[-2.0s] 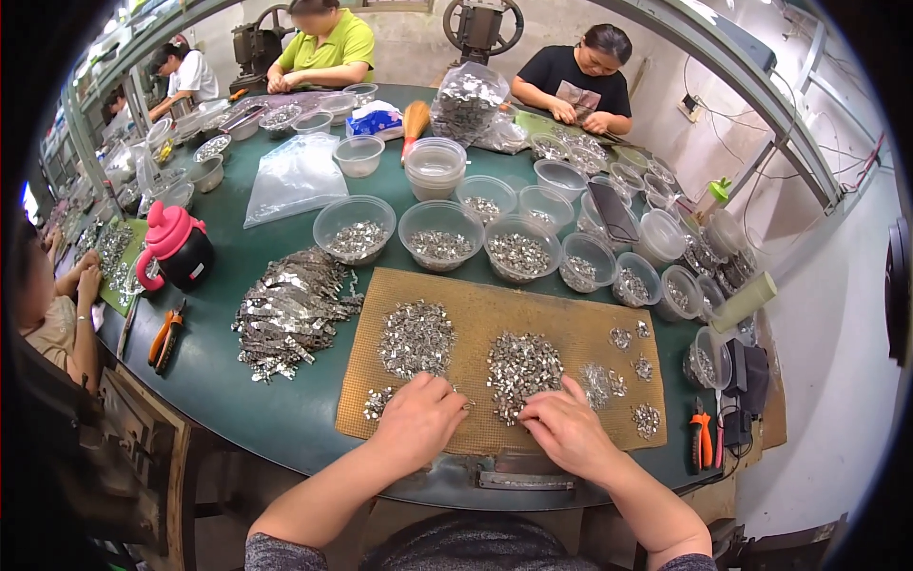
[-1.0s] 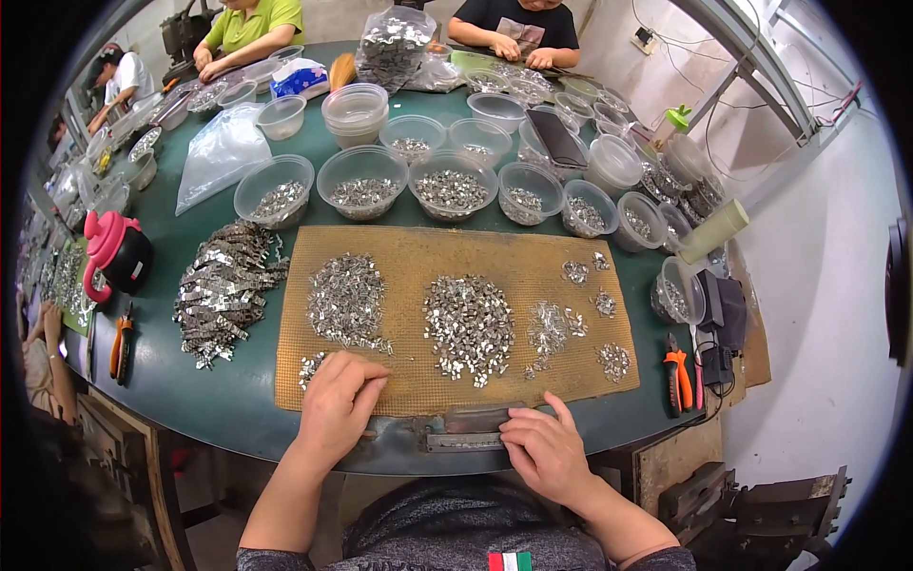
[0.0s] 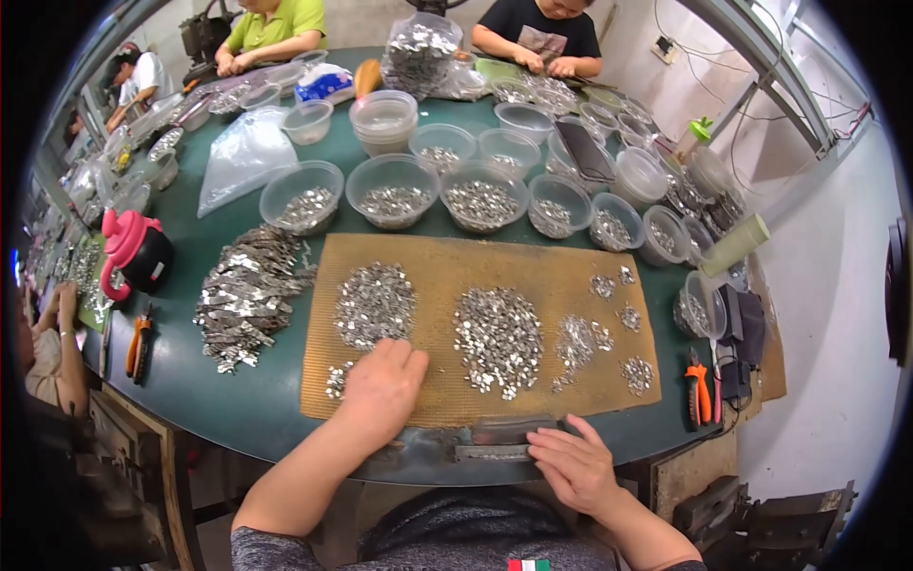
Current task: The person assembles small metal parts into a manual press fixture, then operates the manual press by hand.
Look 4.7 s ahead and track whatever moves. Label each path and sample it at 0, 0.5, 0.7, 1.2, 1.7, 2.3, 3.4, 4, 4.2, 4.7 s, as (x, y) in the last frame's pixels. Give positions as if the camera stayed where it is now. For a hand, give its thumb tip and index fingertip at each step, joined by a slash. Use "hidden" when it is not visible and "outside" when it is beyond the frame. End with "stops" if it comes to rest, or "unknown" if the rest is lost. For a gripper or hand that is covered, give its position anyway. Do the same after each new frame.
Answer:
left hand: (416, 372)/(416, 368) (404, 390)/(400, 384) (407, 390)/(405, 383) (411, 388)/(417, 379) (439, 397)/(434, 395) (502, 444)/(504, 441) (478, 446)/(482, 429) (515, 466)/(518, 458) (518, 462)/(521, 456) (501, 487)/(508, 480)
right hand: (536, 463)/(532, 448) (453, 384)/(436, 374) (445, 384)/(437, 375) (531, 439)/(532, 433) (542, 457)/(544, 450) (542, 473)/(543, 455) (541, 464)/(543, 458) (551, 474)/(545, 456) (551, 469)/(546, 452) (521, 450)/(510, 436)

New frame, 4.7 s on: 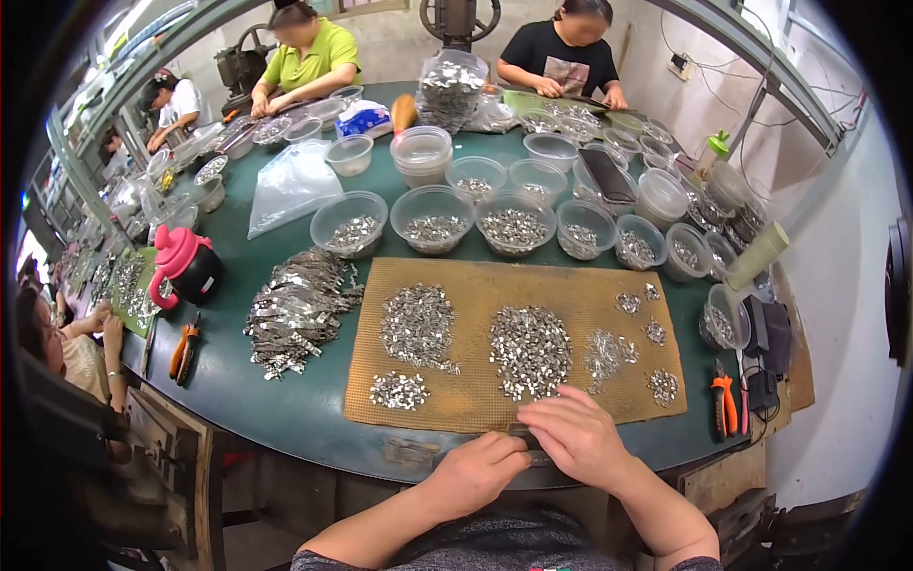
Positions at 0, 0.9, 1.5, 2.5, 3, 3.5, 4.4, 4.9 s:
left hand: (518, 467)/(524, 459) (492, 467)/(496, 452) (440, 374)/(441, 362) (465, 393)/(470, 387) (480, 415)/(480, 403) (510, 432)/(513, 424) (526, 460)/(531, 453) (508, 469)/(510, 463)
right hand: (535, 430)/(525, 417) (458, 381)/(459, 374) (473, 381)/(475, 374) (552, 447)/(553, 441) (549, 443)/(552, 438) (553, 452)/(550, 438) (547, 444)/(540, 434) (441, 365)/(438, 358)

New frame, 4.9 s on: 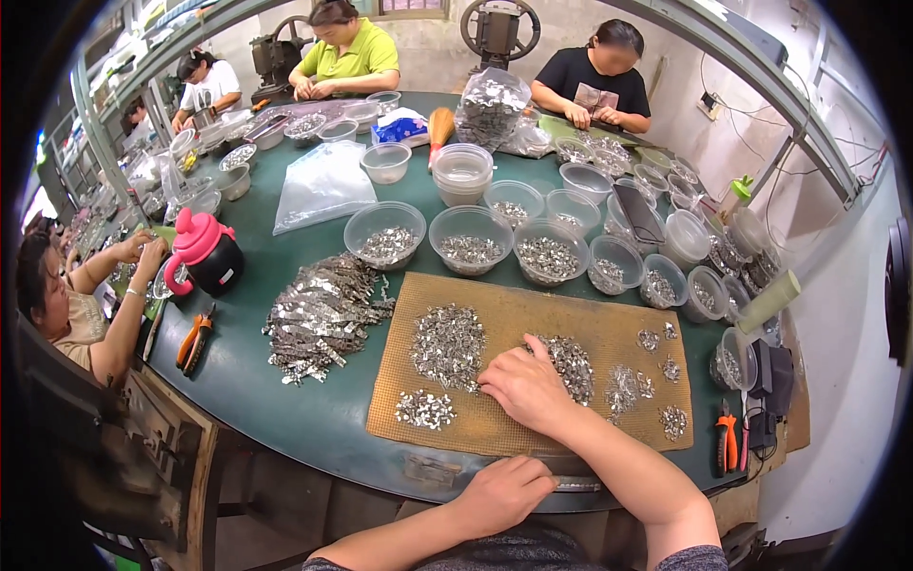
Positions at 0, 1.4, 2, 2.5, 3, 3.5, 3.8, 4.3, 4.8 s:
long dark metal fixture: (562, 485) (562, 485) (562, 485) (562, 485) (562, 485) (562, 485) (562, 485) (562, 485) (571, 463)
silver metal link band: (571, 484) (571, 484) (571, 484) (571, 484) hidden hidden hidden hidden (580, 458)
left hand: (547, 490)/(550, 484) (573, 475)/(580, 463) (558, 463)/(555, 455) (553, 465)/(556, 448) (557, 472)/(560, 453) (549, 478)/(557, 460) unknown
right hand: (487, 387)/(484, 381) (590, 468)/(592, 461) (579, 471)/(582, 463) (576, 479)/(576, 465) (566, 467)/(570, 460) (567, 469)/(569, 462) (569, 476)/(569, 469) (559, 483)/(562, 473) (608, 466)/(610, 443)

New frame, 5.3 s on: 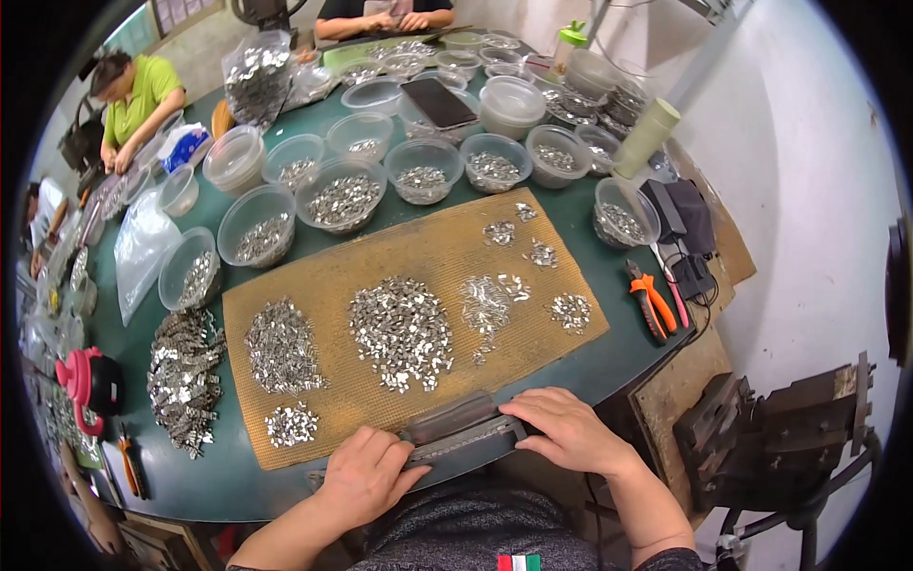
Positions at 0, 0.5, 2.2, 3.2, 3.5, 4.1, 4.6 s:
long dark metal fixture: (464, 441) (491, 463) (704, 433) (715, 411) (715, 411) (712, 415) (717, 407)
silver metal link band: (465, 438) (559, 475) (761, 424) hidden hidden hidden hidden
black spoked press handwheel: hidden (814, 439) (838, 478) (837, 459) stops
left hand: (421, 473)/(410, 449) (520, 494)/(526, 473) (741, 459)/(747, 444) (750, 417)/(754, 400) (745, 421)/(759, 390) (745, 427)/(757, 393) (747, 419)/(760, 386)
right hand: (519, 446)/(505, 404) (591, 501)/(599, 463) (781, 533)/(790, 534) (816, 531)/(819, 531) unknown

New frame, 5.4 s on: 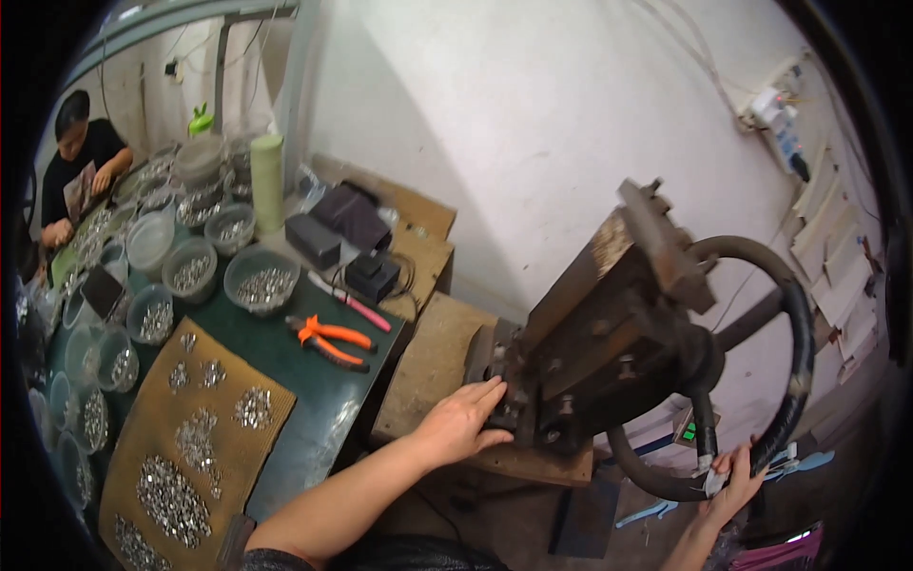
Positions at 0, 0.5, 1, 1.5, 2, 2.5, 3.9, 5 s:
long dark metal fixture: (499, 390) (445, 494) (257, 557) outside (275, 561) outside outside (270, 566)
black spoked press handwheel: (709, 365) (745, 486) (835, 470) hidden hidden hidden hidden hidden
left hand: (509, 445)/(498, 389) outside/(428, 555) unknown
right hand: (740, 448)/(749, 436) (742, 537)/(778, 500) outside (218, 570)/(206, 564) outside/(207, 569) outside outside (172, 469)/(168, 465)

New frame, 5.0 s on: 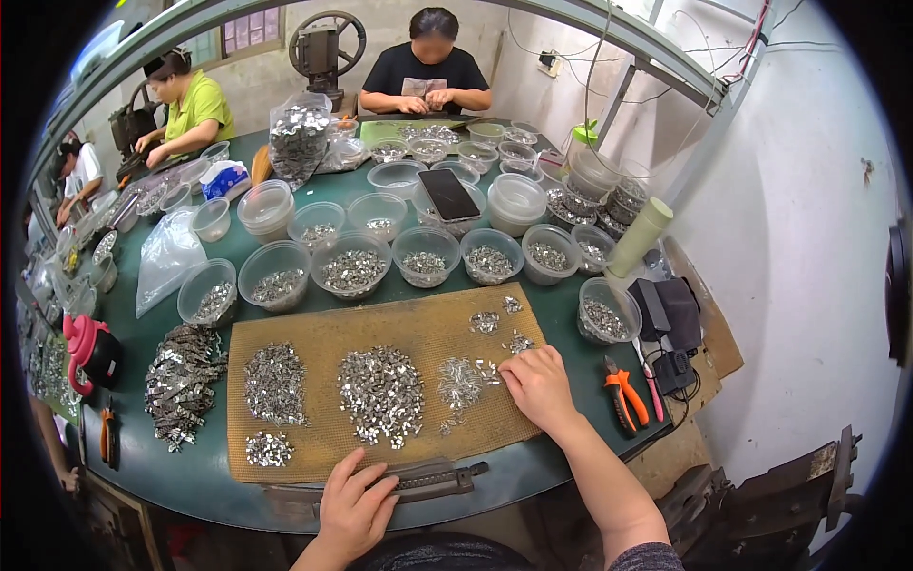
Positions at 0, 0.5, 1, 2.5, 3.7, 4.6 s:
right hand: (503, 373)/(505, 369) (501, 382)/(502, 378) (497, 385)/(502, 384) (443, 479)/(443, 475) (522, 454)/(522, 433) (565, 414)/(570, 409)

